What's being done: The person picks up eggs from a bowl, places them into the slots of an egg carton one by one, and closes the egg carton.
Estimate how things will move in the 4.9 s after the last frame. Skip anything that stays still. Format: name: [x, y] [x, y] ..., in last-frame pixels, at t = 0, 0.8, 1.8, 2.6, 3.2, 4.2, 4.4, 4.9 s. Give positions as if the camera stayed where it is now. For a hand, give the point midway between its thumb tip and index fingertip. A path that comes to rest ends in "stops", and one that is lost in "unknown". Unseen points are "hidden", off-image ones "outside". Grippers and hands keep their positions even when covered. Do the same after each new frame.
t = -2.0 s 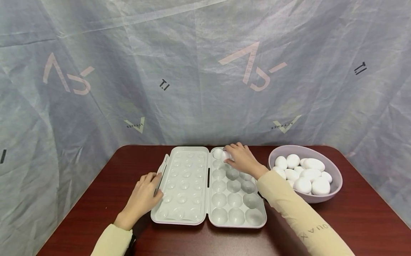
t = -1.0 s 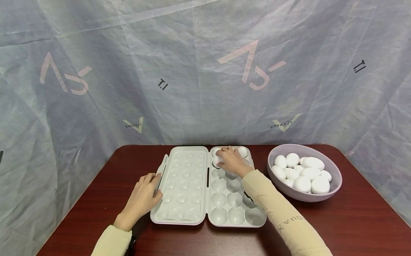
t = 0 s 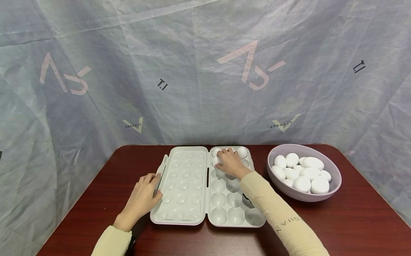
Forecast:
white egg: [278, 173] [278, 173] [278, 173] [278, 172] [277, 171] [277, 164] [277, 162] [273, 155]
right hand: [217, 162] [228, 159] [273, 160] [278, 170] [279, 171] [277, 163] [277, 162] [274, 155]

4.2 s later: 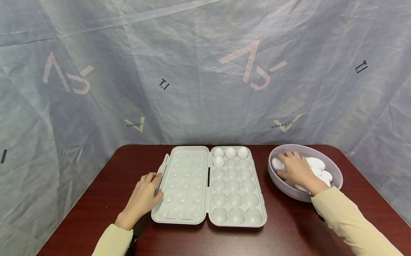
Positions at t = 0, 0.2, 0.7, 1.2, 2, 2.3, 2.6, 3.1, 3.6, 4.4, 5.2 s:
white egg: [278, 164] [278, 162] [274, 155] [260, 152] [235, 158] [233, 159] stops
right hand: [278, 164] [278, 162] [275, 155] [259, 151] [236, 158] [232, 160] [231, 162] [230, 163] [230, 163] [235, 157] [273, 155]

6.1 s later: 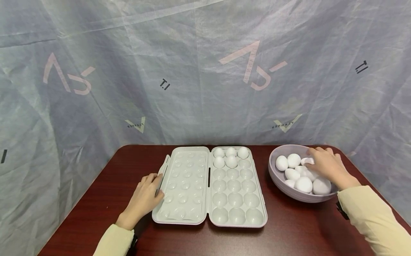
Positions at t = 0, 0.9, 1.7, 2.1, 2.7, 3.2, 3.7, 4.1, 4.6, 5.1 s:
white egg: [314, 164] [315, 164] [313, 160] [306, 153] [283, 147] [262, 152] [247, 155] [244, 161] stops
right hand: [306, 160] [309, 161] [309, 157] [304, 151] [281, 144] [262, 149] [247, 152] [244, 155] [243, 158] [243, 159]

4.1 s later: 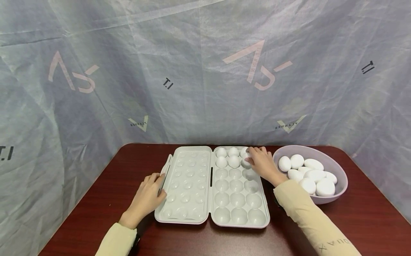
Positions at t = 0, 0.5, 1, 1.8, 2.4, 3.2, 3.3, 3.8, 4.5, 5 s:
right hand: [247, 155] [246, 158] [246, 160] [246, 160] [247, 161] [248, 162] [248, 161] [251, 156] [279, 158] [299, 164]

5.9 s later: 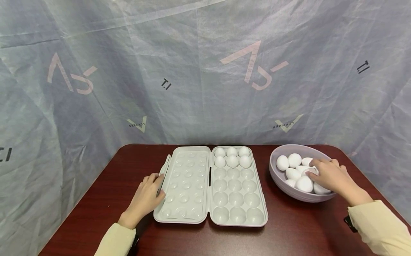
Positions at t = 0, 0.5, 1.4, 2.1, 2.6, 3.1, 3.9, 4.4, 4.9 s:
white egg: [312, 173] [313, 173] [310, 171] [303, 161] [285, 155] [260, 160] [226, 168] [221, 170] [219, 172]
right hand: [309, 169] [311, 172] [310, 171] [301, 159] [285, 153] [259, 158] [226, 167] [221, 169] [219, 173]

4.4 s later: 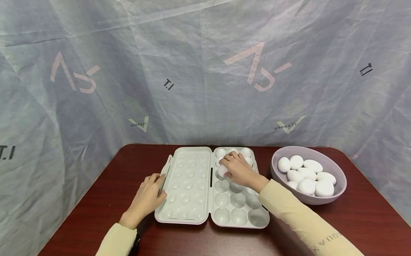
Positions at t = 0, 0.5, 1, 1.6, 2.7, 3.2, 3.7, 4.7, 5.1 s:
right hand: [223, 170] [221, 174] [221, 174] [221, 172] [263, 164] [286, 169] [300, 177] [303, 183] [301, 183]

